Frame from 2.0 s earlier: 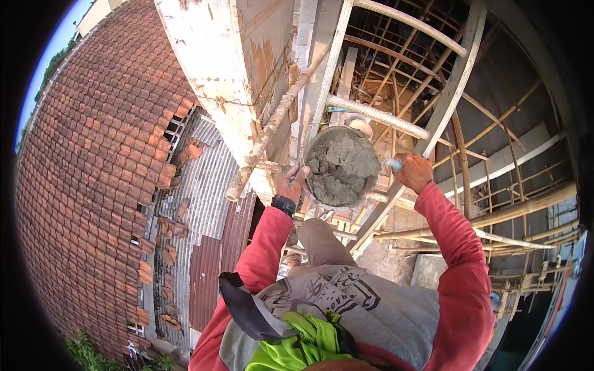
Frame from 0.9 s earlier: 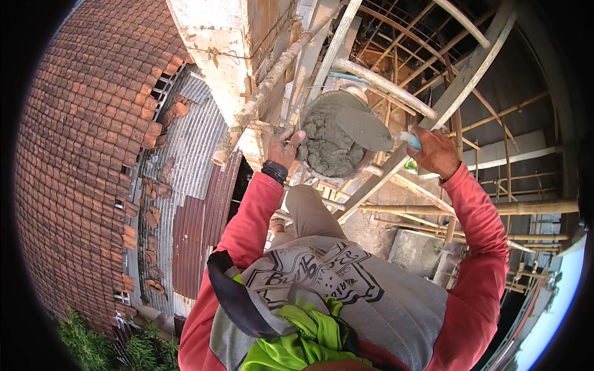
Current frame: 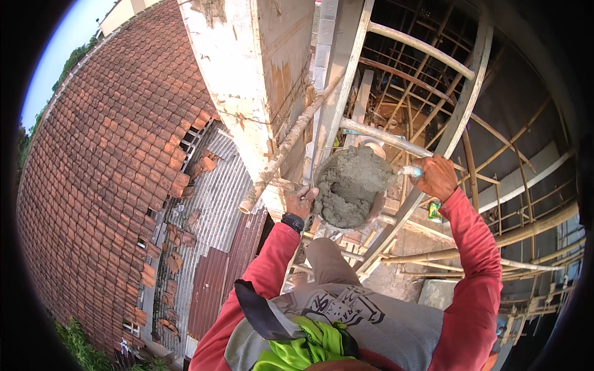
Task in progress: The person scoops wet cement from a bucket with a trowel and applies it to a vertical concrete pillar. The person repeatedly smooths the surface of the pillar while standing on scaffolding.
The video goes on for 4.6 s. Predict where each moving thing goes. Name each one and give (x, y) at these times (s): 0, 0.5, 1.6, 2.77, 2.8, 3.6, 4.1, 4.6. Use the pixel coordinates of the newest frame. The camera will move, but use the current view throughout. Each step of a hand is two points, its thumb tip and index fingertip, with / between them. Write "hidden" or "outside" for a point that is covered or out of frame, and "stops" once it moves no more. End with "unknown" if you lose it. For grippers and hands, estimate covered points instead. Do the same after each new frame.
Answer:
trowel with light blue handle: (381, 171) outside (364, 206) outside outside (365, 190) (374, 191) (344, 109)
right hand: (418, 179)/(412, 168) (239, 25)/(252, 16) (379, 211)/(379, 205) outside outside (380, 192)/(380, 190) (400, 200)/(398, 193) (401, 123)/(399, 113)

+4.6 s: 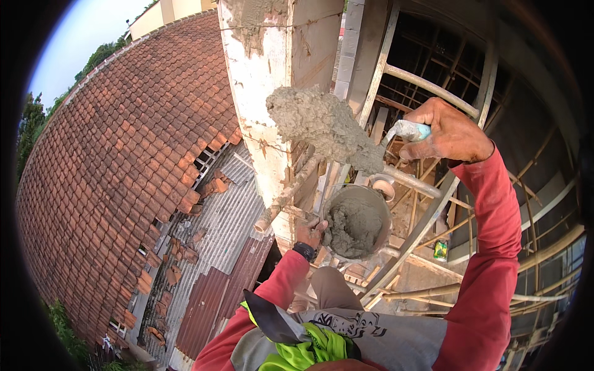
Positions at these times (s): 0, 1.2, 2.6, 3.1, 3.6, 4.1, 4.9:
trowel with light blue handle: (357, 144) (365, 214) (247, 138) (362, 95) (363, 239) (369, 234) (377, 230)
right hand: (405, 157)/(404, 148) (381, 219)/(381, 217) (312, 154)/(326, 142) (375, 142)/(378, 140) (393, 241)/(393, 239) (380, 236)/(382, 232) (395, 242)/(394, 236)

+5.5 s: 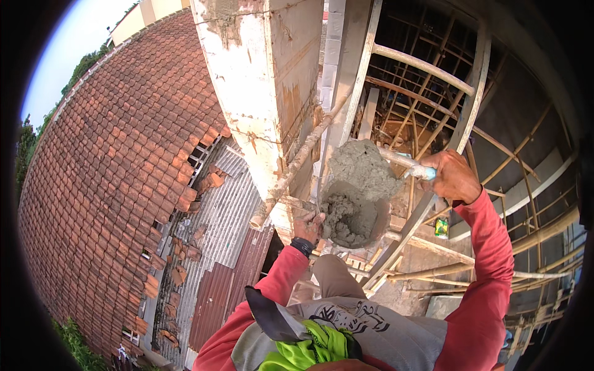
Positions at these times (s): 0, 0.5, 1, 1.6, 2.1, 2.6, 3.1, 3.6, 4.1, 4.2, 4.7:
trowel with light blue handle: (381, 171) (184, 10) (381, 70) (358, 206) (356, 218) (372, 208) (312, 169) outside (374, 198) (364, 218) (368, 192)
right hand: (423, 186)/(418, 172) (259, 36)/(267, 25) (397, 112)/(407, 110) (370, 213)/(372, 210) (367, 228)/(373, 224) (397, 223)/(398, 213) (370, 175)/(367, 156) outside (404, 209)/(406, 198) (395, 226)/(397, 217) (385, 199)/(386, 199)

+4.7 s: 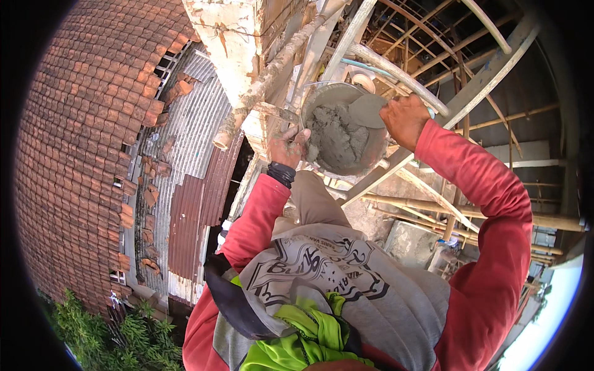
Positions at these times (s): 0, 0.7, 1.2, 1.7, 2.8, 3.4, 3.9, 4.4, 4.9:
trowel with light blue handle: (369, 111) (358, 154) (380, 130) hidden (381, 160) (348, 144) (350, 156) (389, 111) hidden
right hand: (390, 124)/(390, 124) (372, 166)/(377, 160) (419, 152)/(417, 141) unknown

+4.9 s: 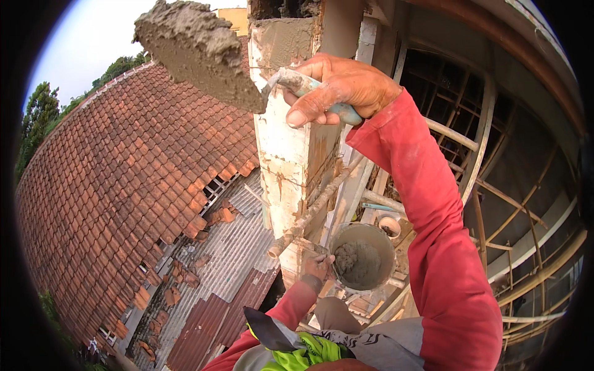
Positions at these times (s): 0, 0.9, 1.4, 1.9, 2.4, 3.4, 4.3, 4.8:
trowel with light blue handle: (246, 82) (358, 253) (389, 261) (370, 279) (384, 260) (384, 133) (385, 278) (377, 262)
cement bucket: (361, 258) (360, 256) (369, 265) (371, 263) (363, 257) (362, 257) (375, 266) (362, 259)
left hand: (334, 255)/(332, 263) (335, 256)/(335, 259) (341, 266)/(339, 255) (349, 260)/(345, 248) (335, 255)/(335, 260) (335, 257)/(334, 257) (357, 263)/(351, 250) (337, 255)/(334, 251)
right hand: (292, 125)/(298, 118) (370, 265)/(372, 263) (404, 272)/(413, 267) (374, 293)/(383, 295) (407, 271)/(408, 265) (388, 172)/(391, 173) (395, 288)/(401, 283) (393, 283)/(395, 275)

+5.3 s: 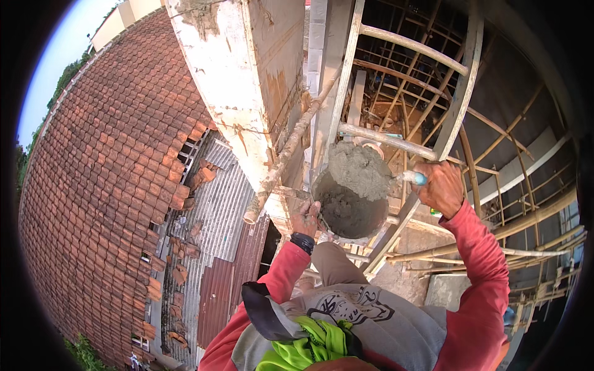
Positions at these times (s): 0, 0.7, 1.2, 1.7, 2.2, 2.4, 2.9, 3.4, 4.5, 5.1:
trowel with light blue handle: (373, 174) outside (386, 161) (364, 210) (369, 220) (387, 201) (362, 220) (375, 206) (381, 140) (371, 223)
cement bucket: (350, 201) (350, 199) (353, 201) (366, 203) (373, 205) (369, 210) (364, 208) (353, 203) (355, 208) (375, 214)
left hand: (317, 204)/(316, 201) (320, 200)/(319, 198) (321, 199)/(321, 198) (344, 188)/(343, 177) (353, 194)/(353, 180) (352, 204)/(351, 190) (339, 201)/(335, 187) (322, 200)/(322, 201) (325, 199)/(319, 196) (350, 198)/(351, 188)
right hand: (414, 186)/(412, 172) outside (404, 193)/(401, 185) (379, 228)/(378, 210) (385, 239)/(386, 223) (404, 226)/(403, 213) (378, 241)/(380, 232) (404, 221)/(402, 211) (390, 159)/(388, 156) (380, 240)/(378, 234)

